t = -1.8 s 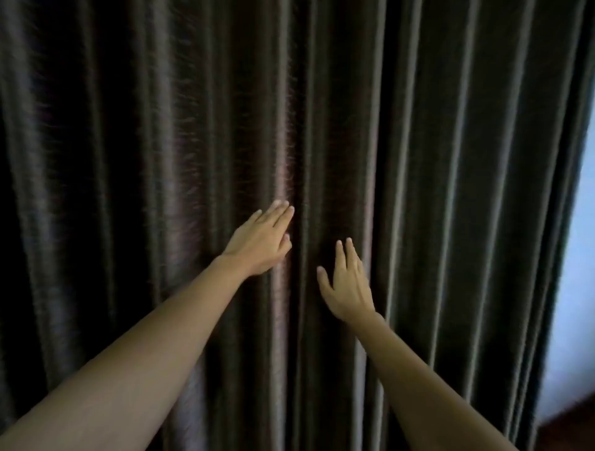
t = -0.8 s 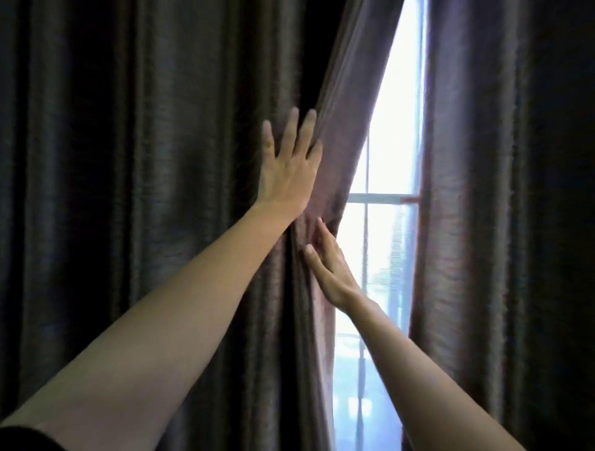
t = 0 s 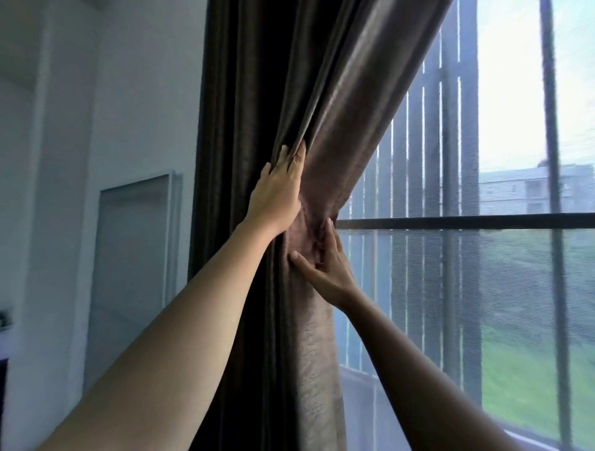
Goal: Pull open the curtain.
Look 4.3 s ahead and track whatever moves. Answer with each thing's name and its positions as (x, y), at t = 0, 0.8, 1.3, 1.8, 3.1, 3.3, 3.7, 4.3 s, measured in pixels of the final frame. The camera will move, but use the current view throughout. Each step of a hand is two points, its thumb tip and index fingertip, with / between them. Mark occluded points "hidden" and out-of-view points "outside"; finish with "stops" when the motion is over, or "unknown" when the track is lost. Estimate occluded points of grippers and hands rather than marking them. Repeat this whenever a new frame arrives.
brown curtain panel: (279, 205) (228, 190) (237, 190) (238, 198) hidden hidden hidden hidden
left hand: (283, 181)/(295, 137) (203, 194)/(195, 195) (206, 209)/(199, 194) (203, 214)/(195, 202) outside outside unknown
right hand: (289, 253)/(327, 215) (193, 249)/(227, 214) (224, 176)/(235, 154) (218, 174)/(228, 155) unknown

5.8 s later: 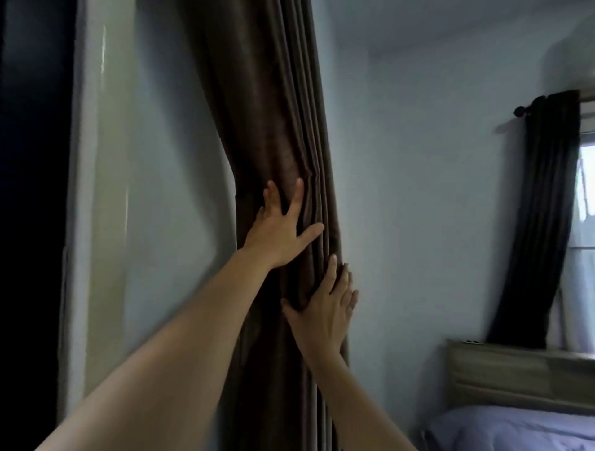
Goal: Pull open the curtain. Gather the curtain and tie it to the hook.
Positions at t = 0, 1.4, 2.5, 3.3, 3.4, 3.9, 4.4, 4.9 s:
brown curtain panel: (284, 223) outside outside outside outside outside outside outside
right hand: (284, 293)/(341, 254) outside/(264, 340) unknown

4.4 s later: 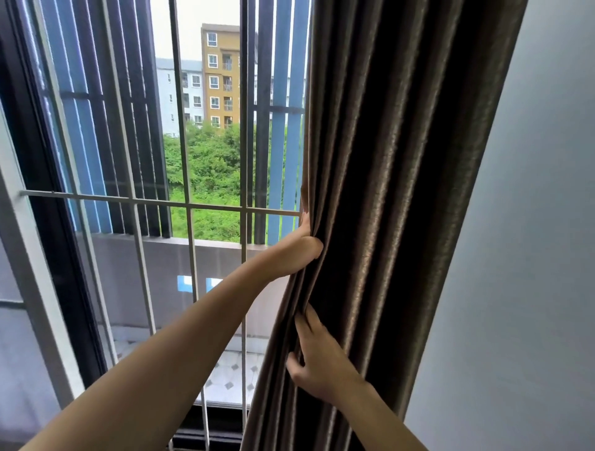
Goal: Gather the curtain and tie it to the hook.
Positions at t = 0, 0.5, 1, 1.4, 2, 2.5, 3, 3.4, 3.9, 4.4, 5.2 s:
brown curtain panel: (386, 223) (390, 228) (402, 219) (410, 220) (395, 221) (401, 223) (404, 224) (379, 225) (363, 217) (363, 222) (351, 224)
left hand: (312, 253)/(305, 238) (320, 249)/(314, 234) (331, 248)/(330, 224) (370, 253)/(359, 230) (324, 256)/(316, 247) (347, 250)/(350, 221) (342, 254)/(346, 225) (338, 260)/(337, 246) (354, 256)/(360, 222) (365, 263)/(358, 234) (326, 249)/(334, 244)
right hand: (286, 350)/(290, 299) (342, 281)/(356, 256) (327, 336)/(324, 287) (312, 345)/(310, 307) (362, 298)/(360, 263) (329, 345)/(318, 316) (356, 322)/(354, 299) (398, 305)/(395, 263) (350, 334)/(335, 295) (328, 336)/(320, 295) (377, 238)/(350, 240)

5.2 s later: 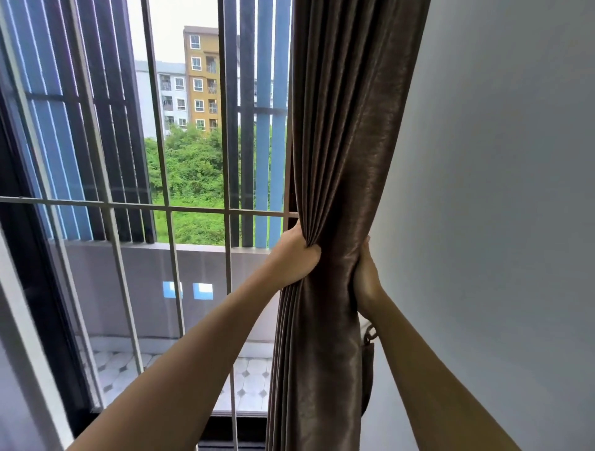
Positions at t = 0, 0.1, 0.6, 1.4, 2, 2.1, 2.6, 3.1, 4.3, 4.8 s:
brown curtain panel: (335, 223) (335, 227) (350, 226) (399, 245) (462, 255) (466, 253) (425, 254) (380, 251) (341, 236) (350, 225)
brown fabric tieback: (367, 377) (367, 377) (367, 377) (374, 378) (376, 378) (374, 380) (324, 352) (294, 341) (376, 379) (390, 347)
left hand: (310, 248)/(318, 243) (320, 246)/(323, 240) (337, 254)/(349, 256) (333, 259)/(344, 270) (364, 353)/(361, 361) (364, 352)/(361, 359) (335, 345)/(329, 343) (310, 335)/(292, 331) (346, 338)/(344, 332) (369, 323)/(338, 289)
right hand: (361, 236)/(334, 239) (350, 245)/(334, 245) (293, 303)/(322, 274) (365, 330)/(373, 308) (432, 319)/(432, 300) (438, 318)/(436, 300) (396, 317)/(396, 303) (352, 321)/(353, 303) (319, 247)/(328, 247) (328, 251)/(335, 251)

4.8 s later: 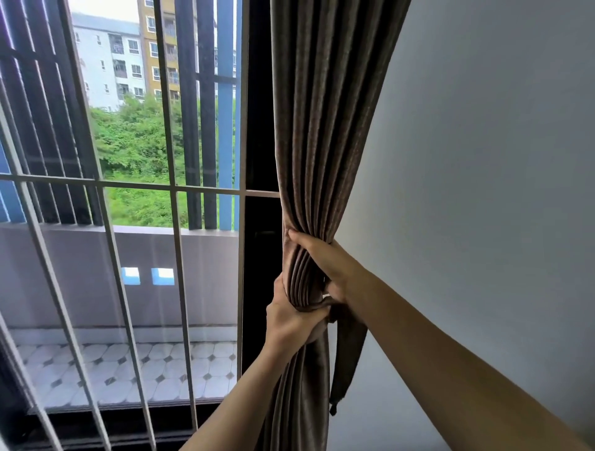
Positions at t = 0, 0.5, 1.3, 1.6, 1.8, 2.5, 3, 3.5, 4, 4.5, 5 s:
brown curtain panel: (311, 205) (302, 210) (302, 205) (306, 204) (302, 207) (304, 202) (313, 210) (309, 208) (305, 205) (301, 214) (304, 224)
brown fabric tieback: (346, 335) (334, 328) (345, 310) (332, 322) (330, 316) (300, 328) (304, 334) (298, 330) (296, 329) (286, 324) (284, 331)
left hand: (329, 306)/(298, 273) (325, 309)/(308, 299) (319, 318)/(309, 305) (324, 318)/(311, 299) (323, 319)/(308, 298) (292, 310)/(298, 290) (290, 300)/(291, 307) (283, 294)/(282, 281) (265, 296)/(280, 290) (248, 299)/(259, 294) (257, 304)/(251, 292)
right hand: (286, 232)/(295, 232) (328, 308)/(325, 294) (342, 295)/(343, 294) (320, 292)/(328, 285) (326, 285)/(319, 272) (278, 338)/(292, 291) (285, 342)/(296, 301) (283, 337)/(297, 295) (287, 349)/(299, 294) (282, 324)/(297, 289) (277, 321)/(300, 284)

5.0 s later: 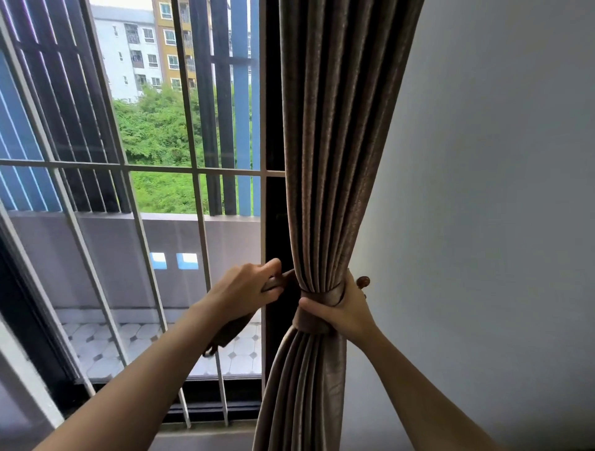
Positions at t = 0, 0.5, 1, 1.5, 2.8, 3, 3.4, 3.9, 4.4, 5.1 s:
brown fabric tieback: (309, 312) (309, 311) (299, 311) (335, 321) (345, 292) (344, 293) (341, 295) (338, 297) (337, 298) (327, 300)
left hand: (281, 285)/(275, 274) (283, 278)/(272, 267) (281, 304)/(274, 308) (316, 291)/(314, 301) (347, 287)/(325, 272) (346, 286)/(325, 269) (348, 289)/(327, 268) (347, 291)/(327, 267) (351, 297)/(330, 270) (337, 298)/(320, 269)
right hand: (302, 302)/(323, 266) (300, 302)/(320, 264) (316, 308)/(322, 274) (338, 305)/(335, 299) (370, 290)/(364, 281) (369, 295)/(362, 286) (367, 302)/(361, 291) (363, 303)/(360, 291) (358, 302)/(356, 295) (350, 307)/(355, 297)

